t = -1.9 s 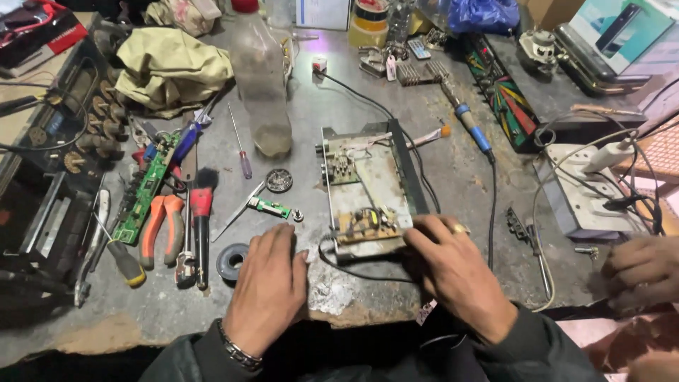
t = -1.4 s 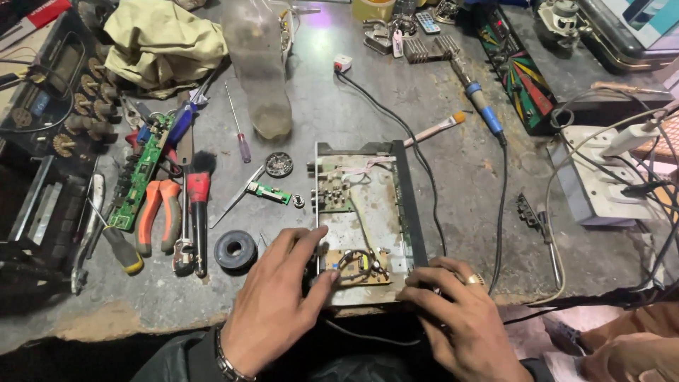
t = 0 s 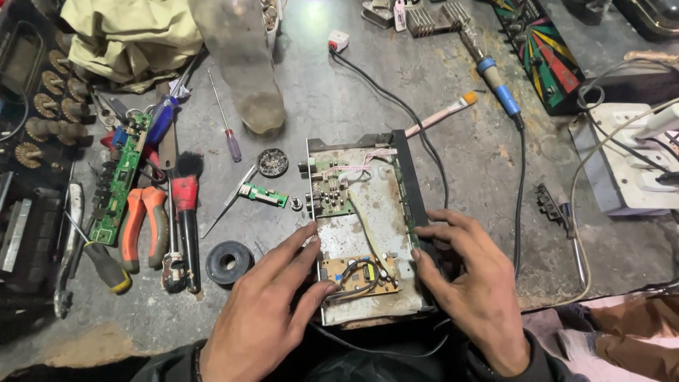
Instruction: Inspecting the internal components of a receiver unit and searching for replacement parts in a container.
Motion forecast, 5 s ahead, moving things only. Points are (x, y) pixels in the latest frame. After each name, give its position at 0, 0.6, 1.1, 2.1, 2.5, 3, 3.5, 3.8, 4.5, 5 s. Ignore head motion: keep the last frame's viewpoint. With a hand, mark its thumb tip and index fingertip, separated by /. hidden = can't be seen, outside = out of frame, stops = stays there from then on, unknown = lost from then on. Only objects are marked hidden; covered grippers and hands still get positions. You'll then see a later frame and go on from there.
open receiver unit with black front panel: (364, 228) (368, 231) (364, 223) (368, 219) (367, 217) (367, 217) (368, 214) (367, 211) (349, 220) (377, 214)
left hand: (332, 286)/(320, 242) (311, 286)/(323, 239) (335, 295)/(319, 236) (342, 325)/(322, 234) (338, 321)/(320, 230) (338, 318)/(320, 232) (345, 316)/(320, 231) (343, 317)/(321, 228) (312, 236)/(286, 208) (313, 186)/(312, 159)
right hand: (418, 254)/(419, 232) (419, 252)/(425, 227) (437, 261)/(431, 234) (430, 300)/(444, 266) (424, 302)/(441, 268) (427, 295)/(441, 266) (426, 297)/(442, 267) (425, 297)/(440, 266) (426, 322)/(423, 306) (447, 316)/(444, 276)

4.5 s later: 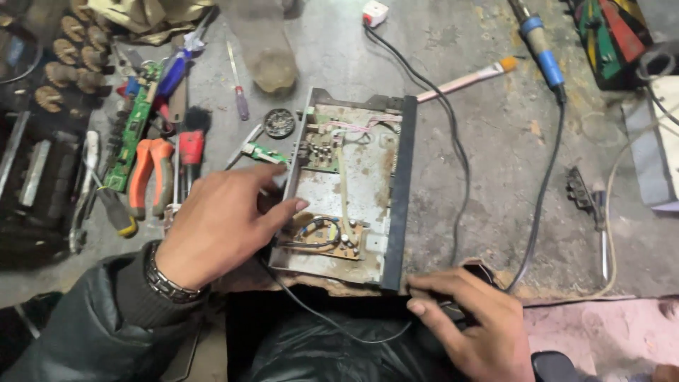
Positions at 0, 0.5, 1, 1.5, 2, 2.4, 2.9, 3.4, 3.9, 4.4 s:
open receiver unit with black front panel: (345, 189) (369, 183) (367, 182) (354, 188) (356, 190) (355, 192) (345, 202) (338, 189) (340, 188) (327, 211)
left hand: (303, 202)/(283, 172) (301, 147)/(303, 118) (366, 282)/(351, 254) (288, 279)/(315, 234) (323, 274)/(319, 242) (270, 242)/(282, 212) (278, 260)/(279, 238) (390, 227)/(427, 237) (403, 225)/(390, 217) (430, 218)/(396, 223)
right hand: (411, 301)/(412, 285) (437, 298)/(440, 258) (429, 250)/(428, 228) (367, 245)/(363, 219) (466, 216)/(473, 180) (474, 223)/(492, 182) (428, 255)/(440, 234) (428, 253)/(437, 233) (415, 274)/(444, 246) (441, 285)/(450, 296)

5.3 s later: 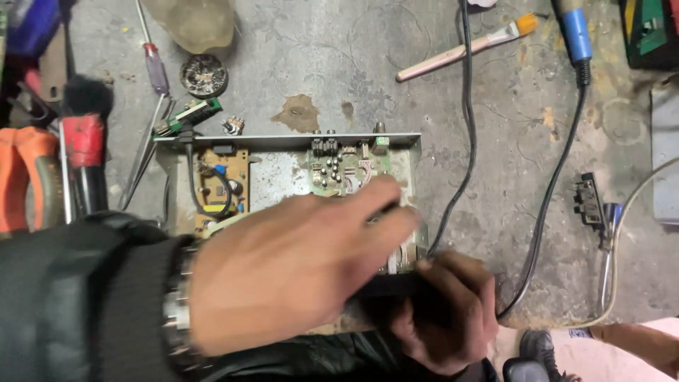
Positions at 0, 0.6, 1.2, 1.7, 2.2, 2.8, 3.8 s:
open receiver unit with black front panel: (292, 202) (297, 245) (304, 233) (273, 225) (265, 231) (273, 256) (274, 308)
left hand: (399, 247)/(374, 266) (231, 342)/(239, 299) (134, 264)/(127, 224) (136, 268)/(123, 203) (144, 299)/(117, 244) (174, 351)/(84, 247) (317, 321)/(331, 293)
right hand: (402, 300)/(430, 264) (402, 306)/(414, 279) (412, 315)/(419, 279) (408, 293)/(417, 252) (389, 279)/(394, 251) (416, 272)/(423, 273) (414, 292)/(418, 280)

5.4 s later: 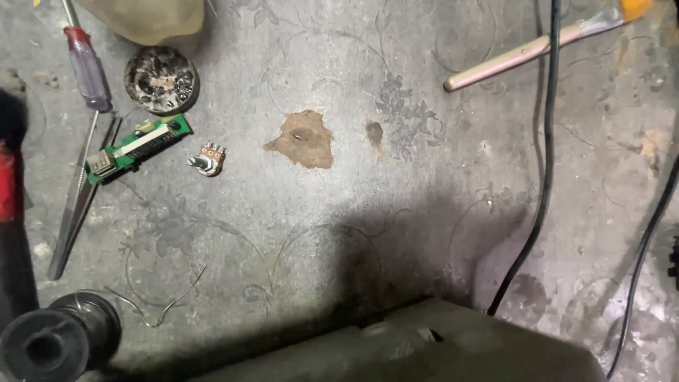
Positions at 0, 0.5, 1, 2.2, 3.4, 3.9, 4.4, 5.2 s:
open receiver unit with black front panel: hidden hidden outside outside (371, 341) (267, 358) outside outside

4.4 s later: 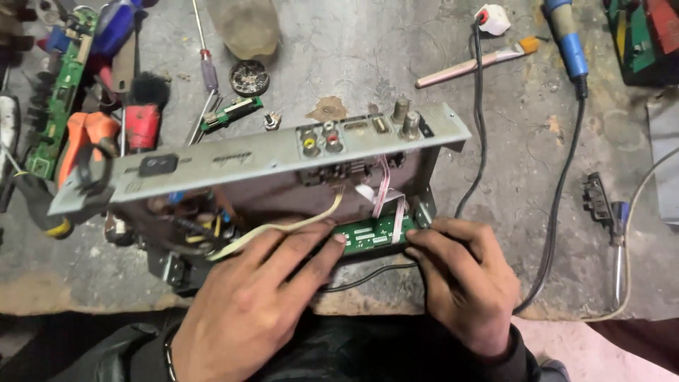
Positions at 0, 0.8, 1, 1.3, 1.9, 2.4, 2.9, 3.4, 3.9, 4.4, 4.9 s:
left hand: (309, 268)/(338, 238) (286, 280)/(289, 252) (283, 279)/(286, 258) (282, 278)/(285, 263) (280, 277)/(285, 260) (275, 276)/(284, 260) (278, 275)/(282, 259) stops
right hand: (413, 242)/(414, 236) (389, 267)/(375, 247) (386, 268)/(374, 250) (407, 268)/(407, 270) (392, 260)/(401, 256) (390, 260)/(400, 250) (391, 255)/(400, 245) (398, 253)/(422, 247) (396, 253)/(411, 236) (397, 254)/(424, 243) (397, 253)/(414, 234)

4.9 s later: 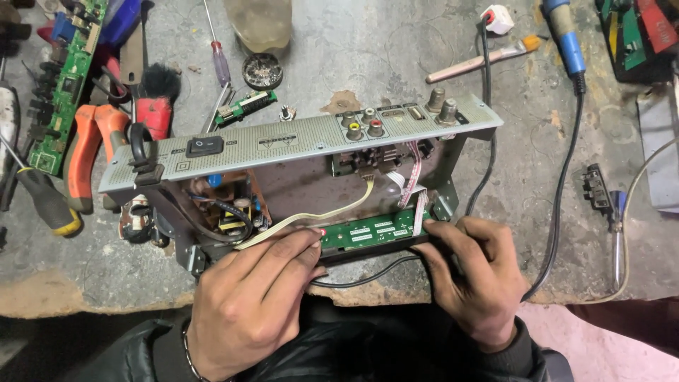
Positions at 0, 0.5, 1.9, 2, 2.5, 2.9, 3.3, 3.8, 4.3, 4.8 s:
open receiver unit with black front panel: (306, 189) (306, 195) (305, 194) (306, 194) (308, 185) (323, 181) (327, 189) (333, 191) (359, 170) (363, 166)
left hand: (314, 260)/(317, 250) (314, 260)/(317, 250) (318, 258)/(318, 249) (318, 258)/(319, 248) (317, 264)/(317, 253) (328, 270)/(320, 252) (328, 266)/(321, 240) (336, 255)/(321, 221) (325, 181)/(322, 171) (319, 175)/(317, 166)
right hand: (419, 241)/(436, 222) (420, 241)/(435, 225) (419, 241)/(441, 226) (420, 240)/(437, 223) (422, 243)/(436, 226) (429, 257)/(443, 234) (429, 255)/(443, 225) (465, 246)/(447, 207) (518, 196)/(473, 155) (516, 191)/(472, 150)

